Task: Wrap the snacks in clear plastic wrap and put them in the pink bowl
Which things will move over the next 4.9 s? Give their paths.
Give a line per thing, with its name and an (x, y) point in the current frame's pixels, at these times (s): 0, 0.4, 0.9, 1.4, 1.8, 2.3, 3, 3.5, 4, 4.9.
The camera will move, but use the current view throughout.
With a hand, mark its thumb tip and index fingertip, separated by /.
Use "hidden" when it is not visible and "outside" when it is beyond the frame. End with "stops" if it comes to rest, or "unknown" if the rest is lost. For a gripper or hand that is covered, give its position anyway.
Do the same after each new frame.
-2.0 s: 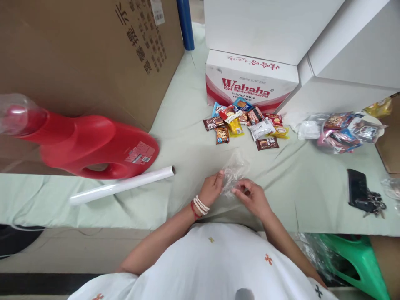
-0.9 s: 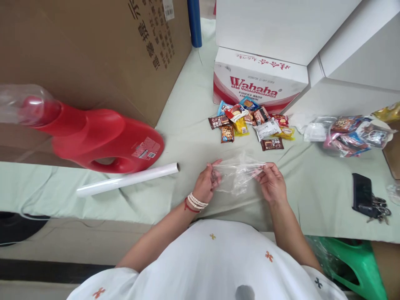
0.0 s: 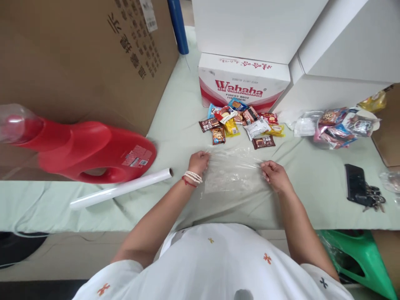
clear plastic wrap sheet: (233, 171) (239, 172) (241, 180) (236, 183) (235, 183) (239, 186) (241, 170) (244, 170) (235, 171) (240, 166)
white and pink snack packet: (257, 128) (257, 128) (256, 129) (241, 165) (236, 175) (242, 171) (242, 171) (242, 171) (236, 170) (244, 165)
left hand: (211, 154)/(211, 157) (227, 177)/(228, 164) (223, 197)/(225, 169) (223, 196)/(224, 169) (213, 186)/(217, 170) (202, 198)/(218, 186) (219, 168)/(219, 170) (224, 165)/(216, 147) (218, 166)/(217, 167) (236, 167)/(230, 163)
right hand: (260, 164)/(264, 169) (260, 161)/(260, 161) (270, 139)/(264, 129) (246, 173)/(244, 156) (240, 186)/(237, 168) (254, 213)/(247, 209) (261, 174)/(257, 173) (241, 157)/(241, 149) (244, 183)/(229, 179) (245, 172)/(239, 169)

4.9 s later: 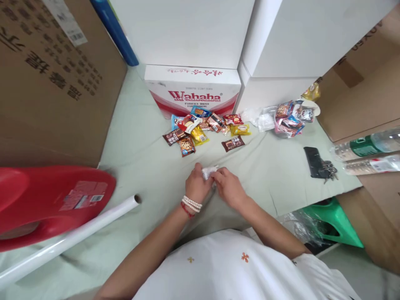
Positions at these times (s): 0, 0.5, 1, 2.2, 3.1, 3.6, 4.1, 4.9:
clear plastic wrap sheet: (209, 173) (286, 130) (301, 111) stops
white and pink snack packet: (209, 173) (286, 130) (301, 111) stops
clear plastic wrap sheet: (266, 122) (266, 122) (266, 122) (216, 181) (201, 188) (210, 182) (227, 182) (217, 186)
left hand: (210, 174)/(203, 171) (204, 181)/(203, 180) (193, 199)/(187, 194) (204, 180)/(203, 183) (200, 192)/(197, 187) (186, 188)/(176, 180) (211, 183)/(210, 186) (191, 177)/(191, 183)
right hand: (218, 177)/(212, 176) (299, 129)/(298, 122) (319, 106)/(321, 108) (221, 183)/(224, 180) (206, 186)/(210, 187) (227, 177)/(230, 178) (237, 168)/(240, 169) (232, 176)/(235, 178)

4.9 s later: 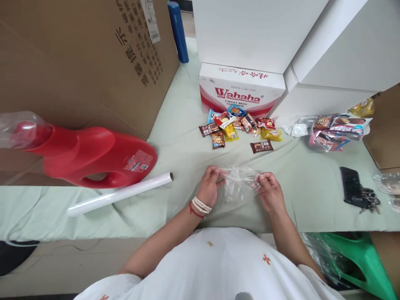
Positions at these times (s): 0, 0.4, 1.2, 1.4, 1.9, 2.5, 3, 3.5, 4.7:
clear plastic wrap sheet: (238, 182) (230, 177) (227, 184) (233, 184) (239, 193) (224, 182) (232, 184) (230, 181) (225, 171)
dark brown snack packet: (209, 129) (209, 129) (209, 129) (209, 129) (209, 129) (202, 128) (257, 142) (269, 147) (229, 181)
dark brown snack packet: (262, 147) (262, 147) (262, 147) (262, 147) (262, 147) (262, 147) (259, 147) (269, 150) (231, 182)
left hand: (221, 168)/(218, 173) (196, 166)/(193, 166) (195, 192)/(196, 194) (214, 185)/(216, 184) (220, 211)/(226, 178) (220, 190)/(220, 174) (220, 195)/(221, 178) (216, 187)/(216, 172) (199, 176)/(198, 176)
right hand: (259, 176)/(261, 179) (258, 175)/(262, 178) (256, 179)/(260, 182) (256, 180)/(259, 184) (253, 166)/(251, 167) (205, 129)/(203, 128) (261, 145)/(256, 136) (267, 156)/(269, 146) (252, 173)/(250, 171)

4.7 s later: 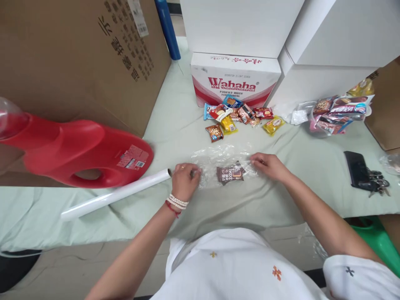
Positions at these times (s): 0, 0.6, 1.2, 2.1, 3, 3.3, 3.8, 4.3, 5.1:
clear plastic wrap sheet: (225, 165) (222, 167) (231, 173) (239, 170) (296, 143) (292, 138) stops
dark brown snack packet: (230, 173) (232, 171) (229, 174) (234, 171) (296, 143) (292, 138) stops
dark brown snack packet: (232, 175) (233, 173) (230, 174) (236, 173) (296, 145) (292, 140) stops
clear plastic wrap sheet: (300, 117) (300, 117) (300, 117) (300, 117) (300, 117) (300, 117) (293, 111) (305, 97) (233, 180)
left hand: (198, 170)/(197, 170) (226, 180)/(232, 172) (200, 171)/(198, 162) (233, 173)/(227, 165) (209, 191)/(208, 187) (185, 215)/(187, 212) (187, 210)/(190, 210) (188, 213)/(192, 213) (237, 187)/(232, 188)
right hand: (253, 163)/(251, 162) (226, 154)/(221, 153) (237, 181)/(226, 180) (251, 166)/(248, 164) (299, 141)/(297, 139) (293, 125)/(299, 119) (283, 107)/(293, 109) (303, 94)/(301, 96) (238, 190)/(237, 184)

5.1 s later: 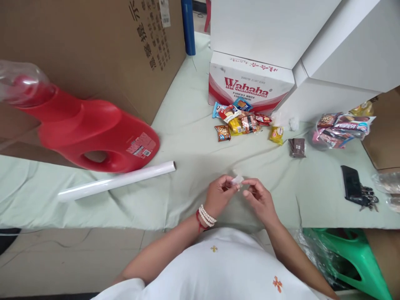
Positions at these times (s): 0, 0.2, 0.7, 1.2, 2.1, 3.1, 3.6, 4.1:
clear plastic wrap sheet: (238, 180) (235, 181) (240, 183) (235, 185) (242, 198) (243, 188) (245, 179) (243, 173)
left hand: (243, 186)/(236, 187) (231, 183)/(233, 188) (230, 193)/(225, 197) (217, 179)/(214, 183) (237, 176)/(231, 180) (221, 169)/(215, 172) (223, 175)/(221, 185) (221, 178)/(232, 163)
right hand: (243, 190)/(242, 184) (244, 179)/(244, 183) (250, 193)/(249, 184) (255, 182)/(251, 187) (247, 180)/(247, 184) (274, 189)/(274, 193) (263, 168)/(261, 173) (263, 163)/(260, 167)

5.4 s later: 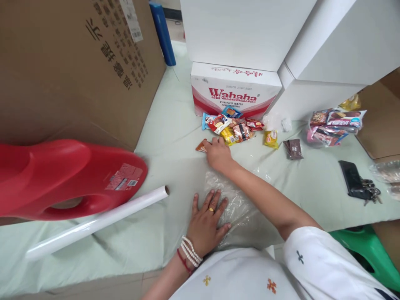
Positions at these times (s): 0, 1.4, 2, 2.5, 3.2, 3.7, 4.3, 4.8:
clear plastic wrap sheet: (236, 204) (241, 206) (238, 211) (235, 193) (241, 191) (236, 194) (243, 192) (244, 191)
brown and orange cookie packet: (203, 146) (234, 198) (238, 196) (238, 196) (238, 196) (237, 196) (233, 188) (233, 188)
left hand: (228, 223)/(228, 200) (228, 223)/(221, 190) (220, 264)/(229, 227) (212, 196)/(209, 210) (218, 191)/(214, 173) (214, 185)/(214, 192) (236, 198)/(241, 196) (242, 196)/(242, 191)
right hand: (210, 149)/(205, 142) (240, 201)/(230, 194) (268, 226)/(264, 228) (254, 189)/(257, 191) (236, 173)/(232, 171) (241, 188)/(233, 180) (240, 212)/(231, 211) (259, 191)/(257, 191)

